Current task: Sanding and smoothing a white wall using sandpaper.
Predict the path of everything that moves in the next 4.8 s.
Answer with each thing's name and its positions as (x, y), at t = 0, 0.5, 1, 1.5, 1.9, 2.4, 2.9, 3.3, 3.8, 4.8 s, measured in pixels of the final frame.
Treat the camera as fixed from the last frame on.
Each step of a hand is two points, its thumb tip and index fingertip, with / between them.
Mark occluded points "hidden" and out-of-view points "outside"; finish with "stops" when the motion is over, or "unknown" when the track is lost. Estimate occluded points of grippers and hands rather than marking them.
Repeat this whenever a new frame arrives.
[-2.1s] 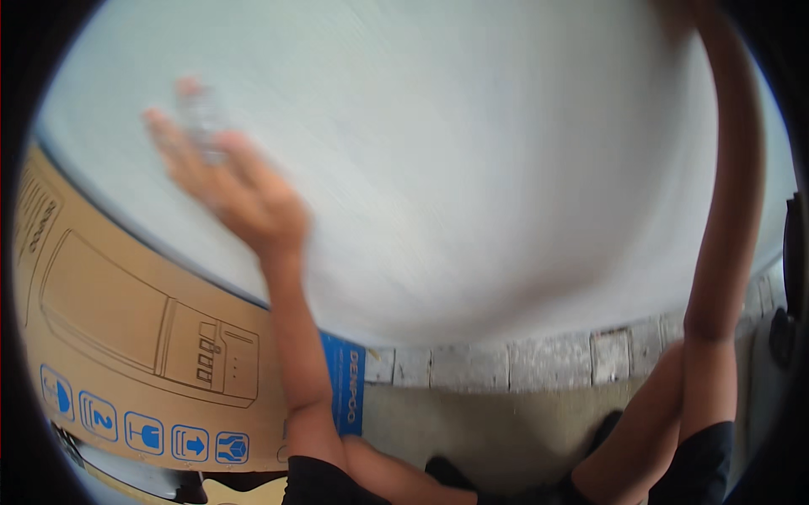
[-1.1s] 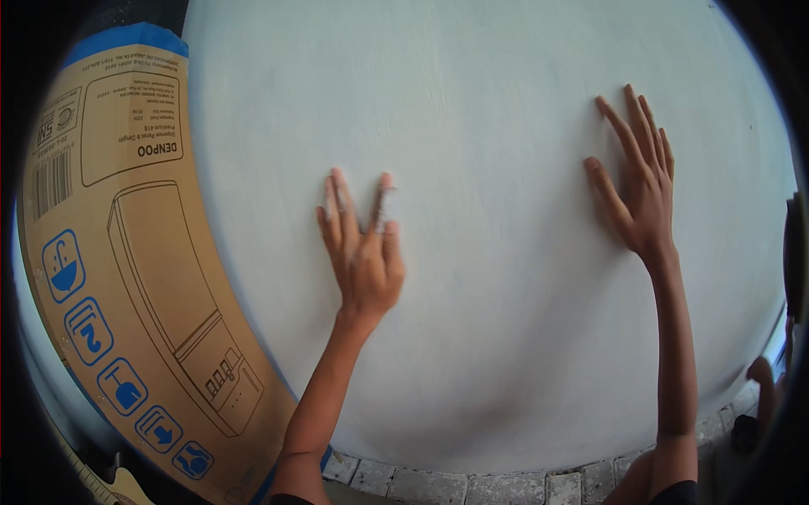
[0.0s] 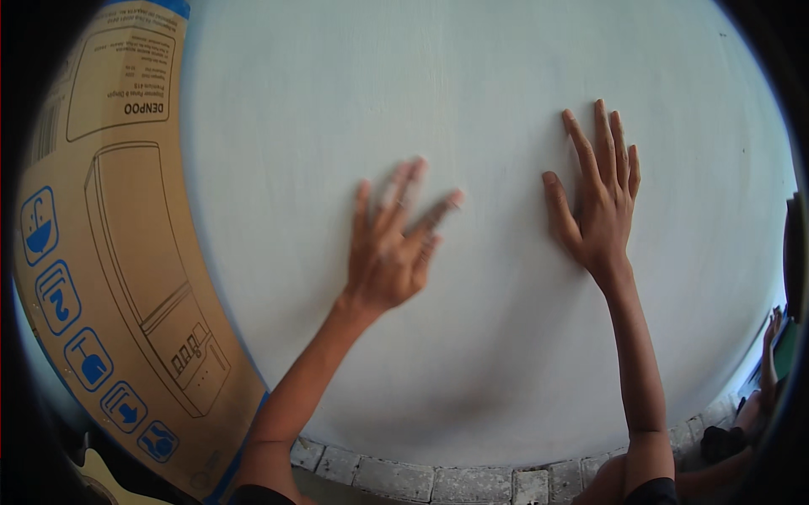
small folded piece of sandpaper: (441, 220) (413, 185) (431, 204) (447, 220) (458, 223) (425, 207) (441, 221) (453, 229) (416, 203) (485, 293)
left hand: (432, 229)/(444, 190) (427, 204)/(436, 164) (431, 217)/(448, 182) (446, 231)/(446, 182) (454, 230)/(459, 187) (431, 216)/(438, 177) (434, 226)/(442, 183) (442, 231)/(452, 188) (414, 220)/(421, 176) (488, 314)/(514, 294)
right hand: (552, 175)/(564, 117) (537, 196)/(548, 136) (583, 159)/(609, 106) (569, 163)/(605, 108) (549, 174)/(587, 114) (507, 206)/(505, 149) (489, 222)/(479, 168) (488, 223)/(477, 169) (502, 213)/(502, 155) (582, 179)/(596, 117)

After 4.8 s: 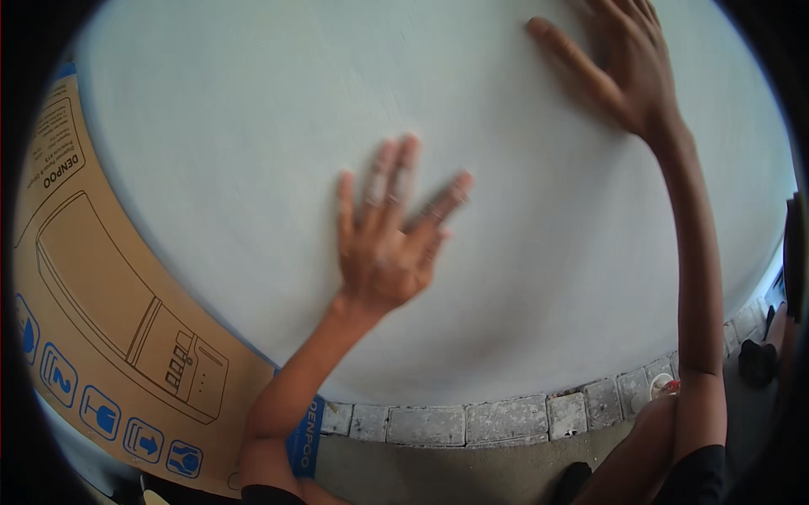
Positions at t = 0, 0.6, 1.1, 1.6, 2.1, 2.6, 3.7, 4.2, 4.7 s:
small folded piece of sandpaper: (450, 210) (496, 250) (481, 242) (470, 179) (432, 156) (494, 205) (470, 200) (491, 209) (231, 132)
left hand: (460, 237)/(489, 203) (487, 263)/(511, 229) (465, 243)/(493, 207) (469, 193)/(488, 148) (441, 178)/(458, 126) (474, 208)/(491, 157) (463, 213)/(482, 168) (470, 209)/(490, 158) (244, 146)/(233, 101)
right hand: (538, 31)/outside (575, 7)/outside unknown

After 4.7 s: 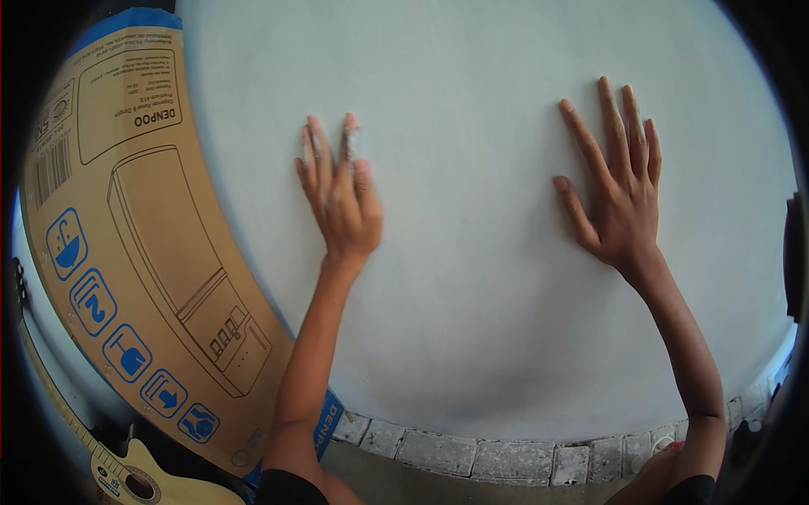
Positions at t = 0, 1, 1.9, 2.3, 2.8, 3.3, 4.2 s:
small folded piece of sandpaper: (354, 145) (399, 184) (423, 200) (363, 166) (357, 159) (351, 166) (449, 232)
left hand: (366, 162)/(359, 119) (404, 204)/(406, 160) (422, 218)/(433, 175) (375, 186)/(381, 142) (366, 176)/(367, 131) (356, 183)/(360, 141) (445, 241)/(464, 203)
right hand: (567, 174)/(563, 108) (638, 111)/(641, 58) unknown

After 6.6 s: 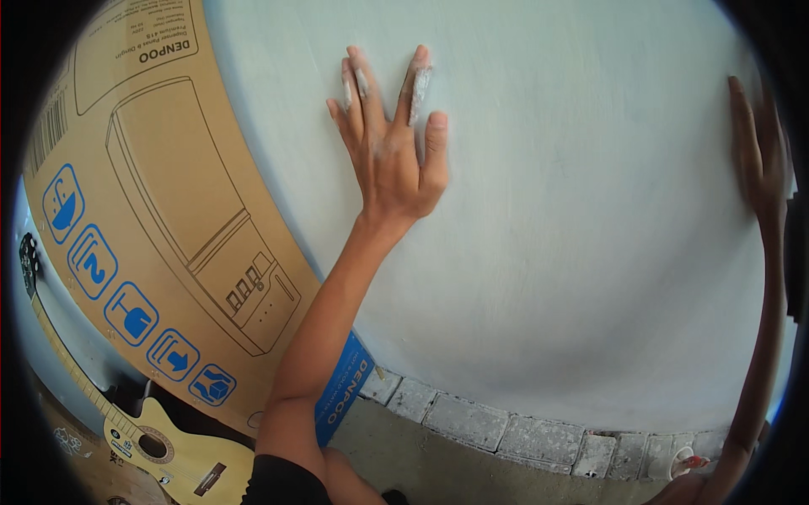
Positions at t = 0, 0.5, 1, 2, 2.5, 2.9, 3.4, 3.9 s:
small folded piece of sandpaper: (421, 93) (536, 166) (543, 172) (417, 100) (384, 88) (495, 120) (528, 128) (478, 85)
left hand: (453, 120)/(430, 58) (548, 193)/(561, 141) (551, 190)/(561, 144) (426, 121)/(418, 69) (392, 104)/(393, 54) (495, 138)/(500, 86) (532, 147)/(539, 98) (497, 114)/(499, 60)

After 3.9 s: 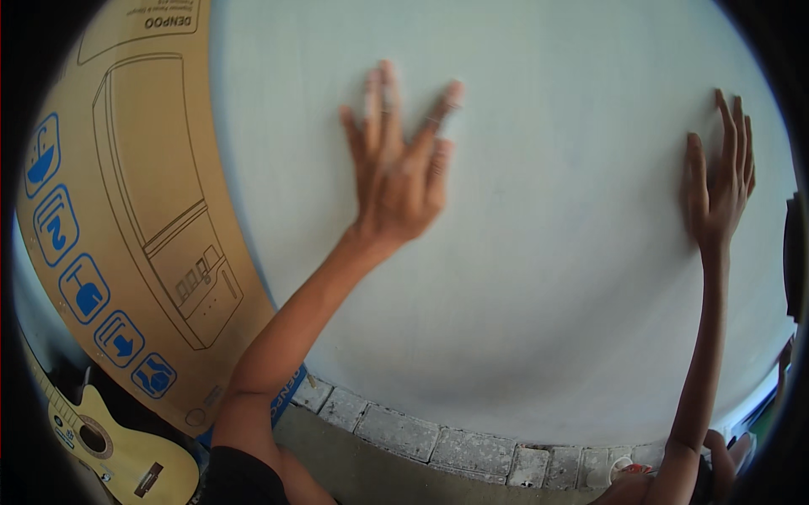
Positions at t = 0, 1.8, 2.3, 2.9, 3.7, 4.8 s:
small folded piece of sandpaper: (441, 119) (420, 144) (488, 208) (429, 163) (450, 156) (440, 156)
left hand: (453, 146)/(465, 99) (439, 170)/(430, 112) (483, 211)/(482, 213) (433, 166)/(401, 180) (449, 156)/(455, 135) (439, 152)/(445, 137)

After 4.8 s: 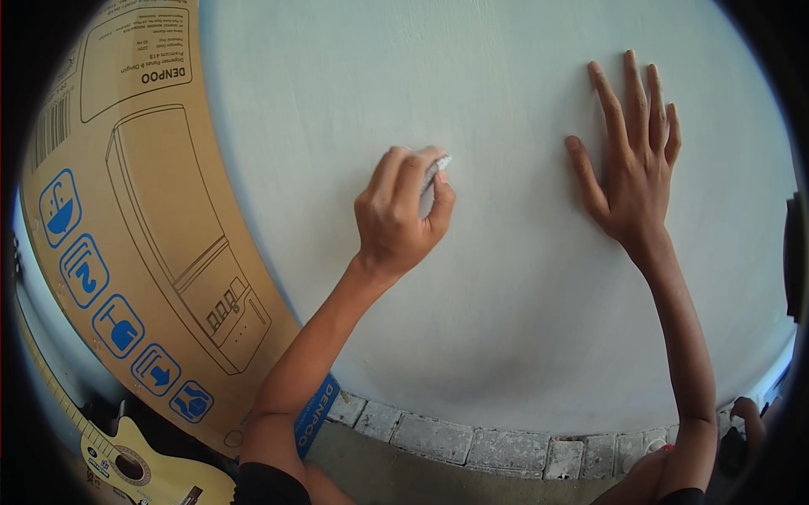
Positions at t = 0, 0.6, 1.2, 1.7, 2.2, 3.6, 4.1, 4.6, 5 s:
small folded piece of sandpaper: (435, 172) (439, 174) (413, 154) (399, 157) (388, 154) hidden hidden hidden (448, 178)
left hand: (433, 168)/(437, 153) (435, 172)/(438, 155) (408, 156)/(413, 140) (396, 158)/(402, 142) (386, 161)/(391, 143) unknown

